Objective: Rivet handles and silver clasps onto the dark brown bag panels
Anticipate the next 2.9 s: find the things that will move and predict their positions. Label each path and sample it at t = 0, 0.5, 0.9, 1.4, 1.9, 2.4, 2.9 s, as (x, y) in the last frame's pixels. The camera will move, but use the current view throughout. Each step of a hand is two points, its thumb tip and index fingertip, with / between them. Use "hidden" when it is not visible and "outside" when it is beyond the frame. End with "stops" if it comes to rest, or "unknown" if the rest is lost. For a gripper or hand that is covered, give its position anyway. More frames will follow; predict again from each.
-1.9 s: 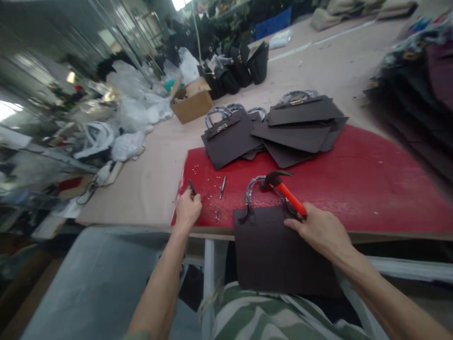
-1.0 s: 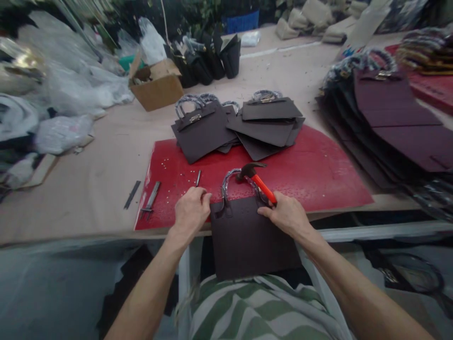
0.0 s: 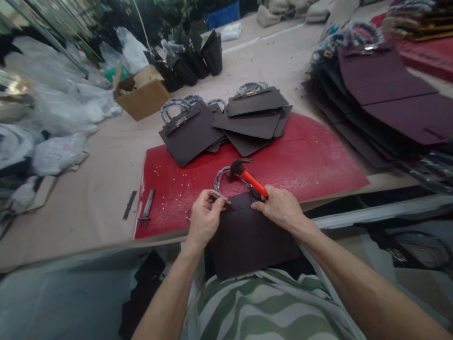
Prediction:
claw hammer with orange and black handle: (260, 189) (258, 189) (259, 190) (261, 188) (281, 211) (320, 199) (306, 185)
slim round metal punch: (219, 197) (227, 200) (227, 202) (234, 205) (236, 201) (237, 203) (239, 204)
left hand: (222, 197)/(220, 198) (229, 200)/(230, 201) (229, 201)/(230, 201) (233, 205)/(239, 202) (236, 205)/(241, 203) stops
right hand: (254, 203)/(264, 198) (254, 203)/(264, 197) (254, 204)/(263, 197) (258, 194)/(265, 200) (291, 217)/(305, 229) (304, 216)/(313, 230) (303, 189)/(308, 199)

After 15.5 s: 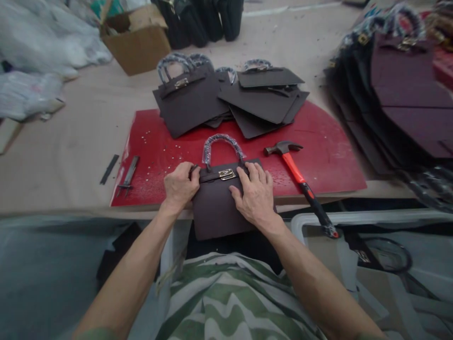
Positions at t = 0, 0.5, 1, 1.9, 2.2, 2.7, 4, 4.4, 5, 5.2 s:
slim round metal punch: (191, 172) (193, 172) (171, 164) (179, 171) (175, 178) (136, 152) (115, 159) stops
pronged flat steel punch: (130, 173) (130, 173) (130, 173) (130, 173) (130, 173) (130, 173) (133, 168) (132, 175) (162, 167) (166, 165)
left hand: (197, 169)/(194, 171) (196, 169)/(195, 171) (179, 162)/(178, 168) (186, 168)/(185, 174) (175, 165)/(175, 169) (143, 152)/(142, 150) (137, 176)/(127, 179) (138, 174)/(131, 180) (172, 173)/(168, 170) (179, 173)/(173, 167)
right hand: (233, 187)/(238, 168) (226, 180)/(228, 167) (227, 176)/(226, 169) (227, 177)/(226, 171) (226, 174)/(225, 171) (224, 172)/(226, 167) (225, 173)/(226, 170) (225, 175)/(227, 172) stops

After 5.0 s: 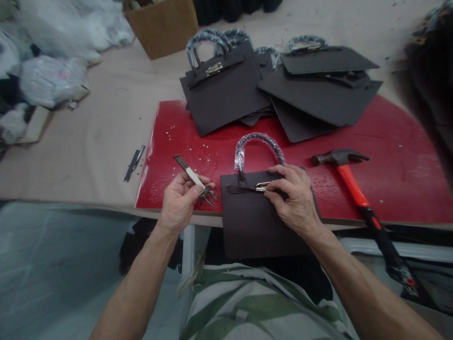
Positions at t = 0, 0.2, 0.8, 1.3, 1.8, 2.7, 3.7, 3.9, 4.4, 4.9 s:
claw hammer with orange and black handle: (362, 204) (362, 204) (362, 204) (362, 204) (362, 204) (362, 204) (360, 187) (358, 194) (439, 217) (418, 224)
pronged flat steel punch: (194, 177) (199, 175) (207, 179) (210, 178) (208, 175) (217, 185) (226, 180) (227, 182) (232, 178) (235, 177)
left hand: (206, 185)/(197, 177) (213, 186)/(205, 176) (224, 186)/(218, 177) (227, 183)/(220, 177) (225, 182)/(221, 177) (231, 189)/(231, 187) (233, 190)/(237, 184) (234, 190)/(238, 183) (234, 190)/(238, 185) (236, 190)/(239, 186)
right hand: (268, 189)/(269, 189) (267, 189)/(268, 188) (267, 188)/(269, 188) (267, 188)/(268, 188) (266, 189)/(266, 187) (268, 186)/(265, 182) (332, 187)/(341, 172) (351, 194)/(363, 187) (429, 208)/(434, 209) (374, 226)/(398, 252)

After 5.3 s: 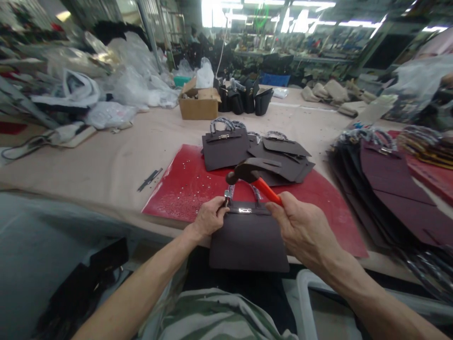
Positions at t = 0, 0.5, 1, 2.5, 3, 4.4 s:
claw hammer with orange and black handle: (277, 200) (279, 192) (271, 200) (321, 232) stops
pronged flat steel punch: (226, 199) (227, 201) (226, 200) (212, 193) (253, 194) (260, 198)
left hand: (225, 208)/(228, 207) (226, 208)/(228, 206) (226, 209)/(227, 208) (226, 201)/(223, 197) (266, 203)/(265, 200) (268, 207)/(268, 206)
right hand: (273, 202)/(285, 215) (273, 197)/(284, 208) (272, 205)/(271, 211) (270, 219)/(272, 216) (273, 218)/(268, 215) (273, 227)/(269, 221)

